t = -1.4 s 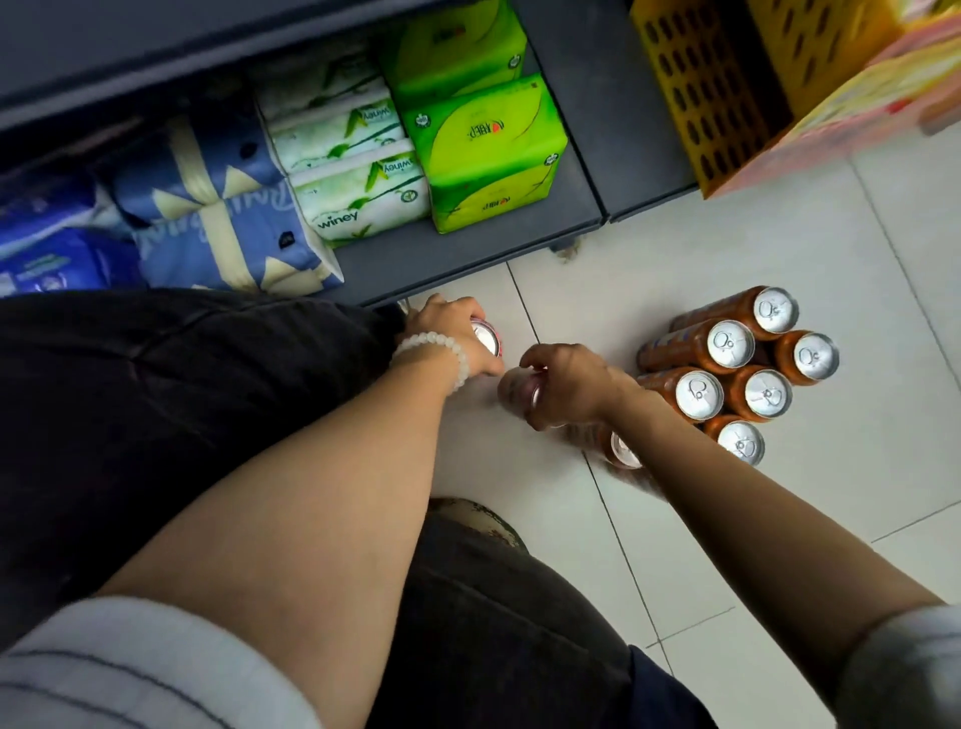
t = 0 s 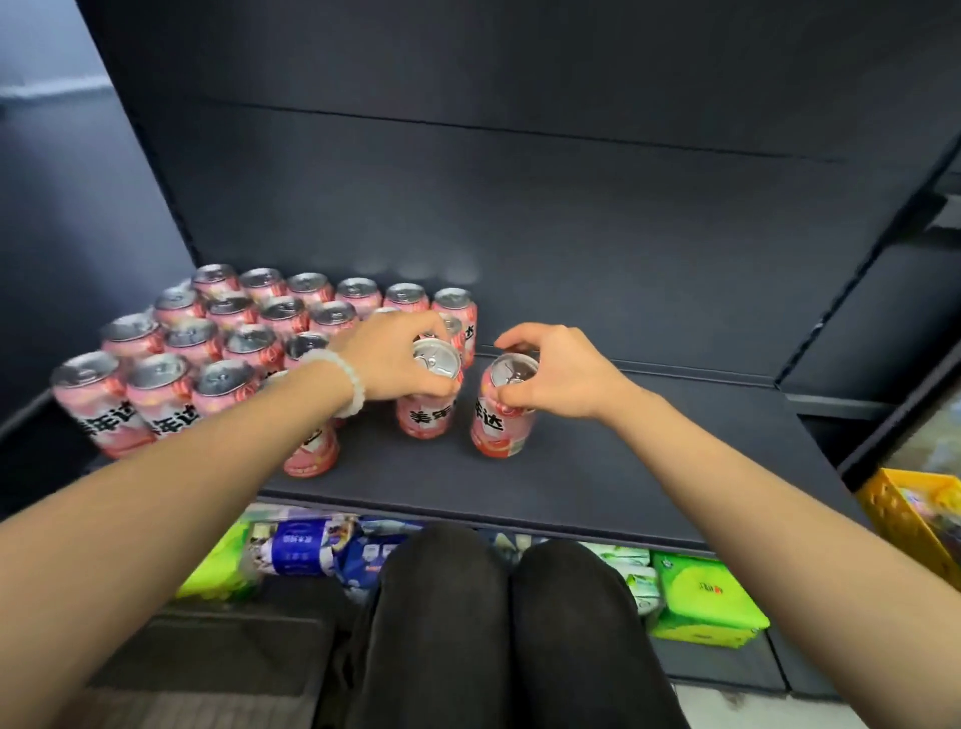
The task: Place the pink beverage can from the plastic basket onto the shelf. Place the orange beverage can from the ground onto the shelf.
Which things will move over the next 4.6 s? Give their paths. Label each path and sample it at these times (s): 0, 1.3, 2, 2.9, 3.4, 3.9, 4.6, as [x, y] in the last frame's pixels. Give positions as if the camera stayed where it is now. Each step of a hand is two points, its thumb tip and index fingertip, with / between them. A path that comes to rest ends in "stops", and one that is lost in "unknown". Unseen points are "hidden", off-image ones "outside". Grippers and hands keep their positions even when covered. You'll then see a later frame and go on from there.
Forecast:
pink beverage can: [428, 392] [378, 393] [365, 384] stops
pink beverage can: [505, 407] [426, 393] stops
left hand: [458, 391]/[448, 356] [386, 388]/[368, 341] [434, 352]/[410, 325] outside outside outside outside
right hand: [498, 393]/[493, 349] [417, 400]/[422, 339] [464, 377]/[478, 343] outside outside outside outside

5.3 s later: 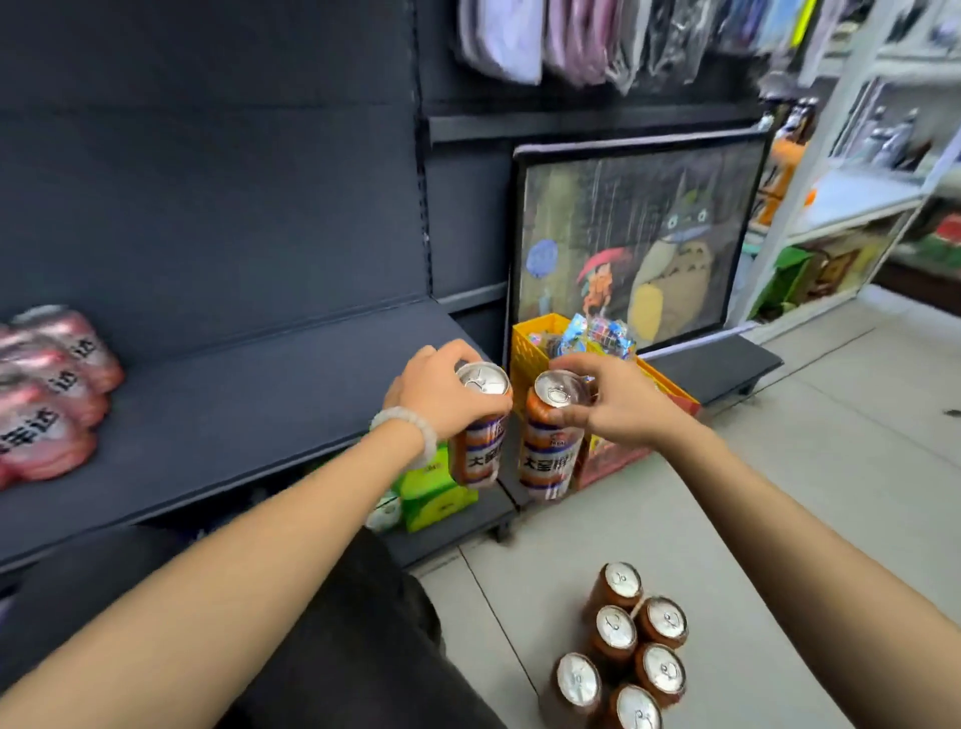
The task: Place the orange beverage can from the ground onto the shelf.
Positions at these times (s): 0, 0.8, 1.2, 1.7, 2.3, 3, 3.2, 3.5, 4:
tall orange beverage can: [479, 427] [181, 327] [183, 319] [191, 326] [195, 326] [182, 303] stops
tall orange beverage can: [551, 436] [237, 294] [221, 295] [228, 300] [230, 301] [231, 290] stops
left hand: [511, 399]/[487, 371] [187, 272]/[161, 262] [179, 266]/[162, 253] [184, 277]/[152, 256] [182, 266]/[149, 236] [354, 315]/[341, 290] [471, 360]/[459, 337] [615, 430]/[598, 407] [641, 532]/[627, 511]
right hand: [543, 415]/[547, 364] [237, 276]/[234, 235] [212, 272]/[209, 240] [216, 292]/[209, 246] [217, 286]/[207, 238] [385, 316]/[393, 301] [507, 371]/[514, 359] [657, 444]/[659, 433] [676, 536]/[678, 527]

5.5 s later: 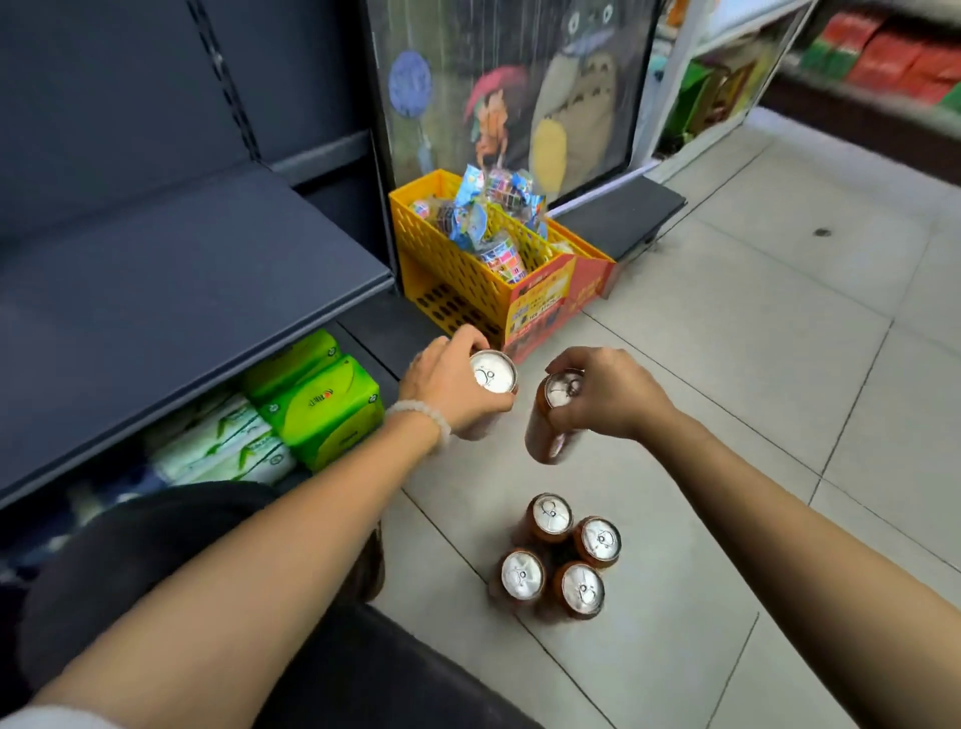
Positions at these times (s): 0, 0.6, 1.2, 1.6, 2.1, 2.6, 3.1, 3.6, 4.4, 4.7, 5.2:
tall orange beverage can: [485, 392] [85, 313] outside outside outside outside outside outside stops
tall orange beverage can: [554, 418] [280, 271] outside outside outside outside outside outside stops
left hand: [513, 392]/[490, 351] [103, 228]/[15, 184] outside outside outside outside outside outside [531, 384]/[512, 359] [568, 479]/[556, 442] [567, 534]/[557, 495]
right hand: [547, 416]/[542, 370] [201, 208]/[193, 153] outside outside outside outside outside [26, 188]/[44, 136] [578, 377]/[582, 353] [589, 476]/[592, 455] [583, 551]/[588, 515]

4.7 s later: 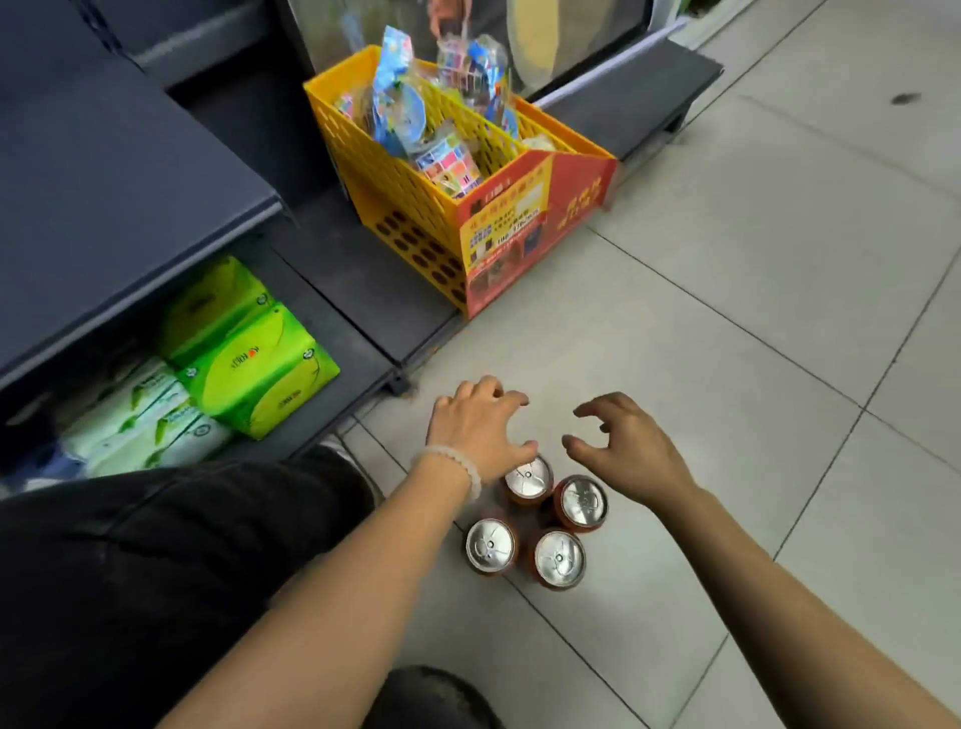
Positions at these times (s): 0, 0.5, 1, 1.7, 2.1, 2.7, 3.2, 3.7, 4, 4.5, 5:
tall orange beverage can: [527, 481] [535, 477] [485, 441] outside hidden outside outside outside outside outside outside
tall orange beverage can: [578, 505] [575, 498] [538, 448] outside outside outside outside outside outside outside outside
left hand: [538, 440]/[528, 393] [545, 496]/[536, 450] [505, 463]/[488, 413] outside unknown
right hand: [563, 436]/[572, 407] [561, 515]/[572, 470] [524, 464]/[545, 412] outside unknown

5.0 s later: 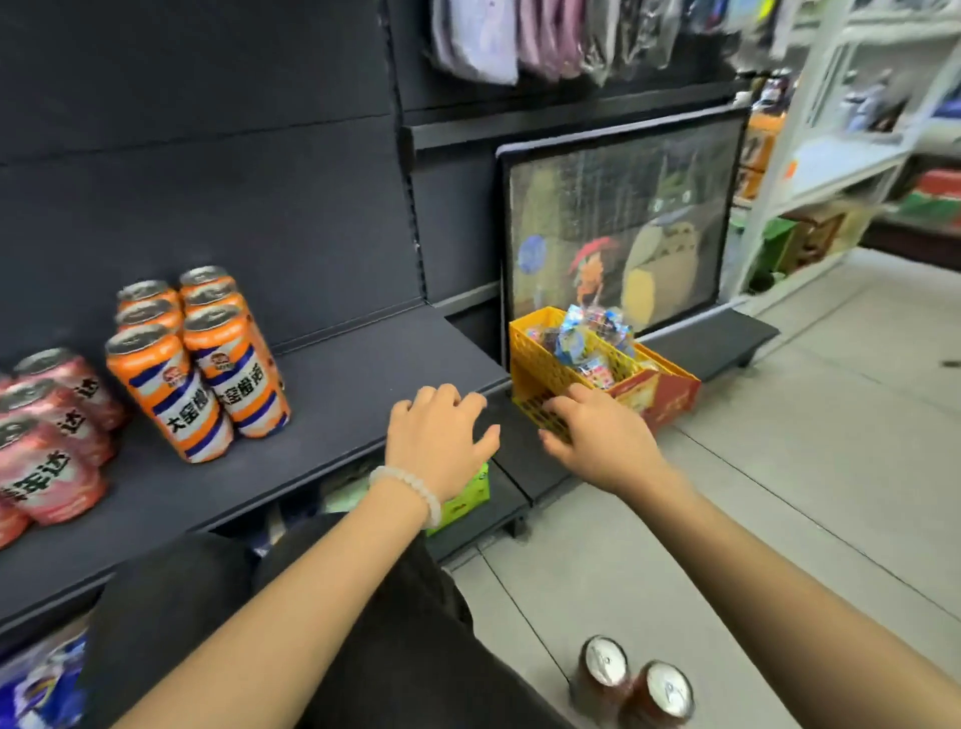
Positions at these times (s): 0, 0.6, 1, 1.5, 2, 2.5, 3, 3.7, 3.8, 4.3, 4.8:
tall orange beverage can: [601, 676] [601, 676] [605, 675] [600, 637] [486, 490] [236, 379] [145, 433] [157, 432] [155, 432] [145, 430] [143, 433]
tall orange beverage can: [658, 697] [658, 697] [650, 687] [638, 627] [539, 488] [303, 369] [211, 402] stops
left hand: [498, 421]/[483, 399] [657, 592]/[634, 565] [614, 697]/[604, 635] [607, 653]/[596, 603] [511, 487]/[490, 447] [260, 339]/[239, 320] [159, 391]/[144, 365] [167, 412]/[116, 359] [163, 412]/[104, 359] [165, 401]/[147, 362] [114, 368]/[72, 350]
right hand: [536, 428]/[541, 402] [696, 604]/[701, 581] [638, 706]/[651, 667] [638, 652]/[631, 597] [535, 494]/[528, 441] [291, 353]/[290, 300] [199, 390]/[190, 346] [204, 406]/[205, 328] [207, 405]/[206, 327] [203, 404]/[208, 322] [195, 361]/[199, 306]

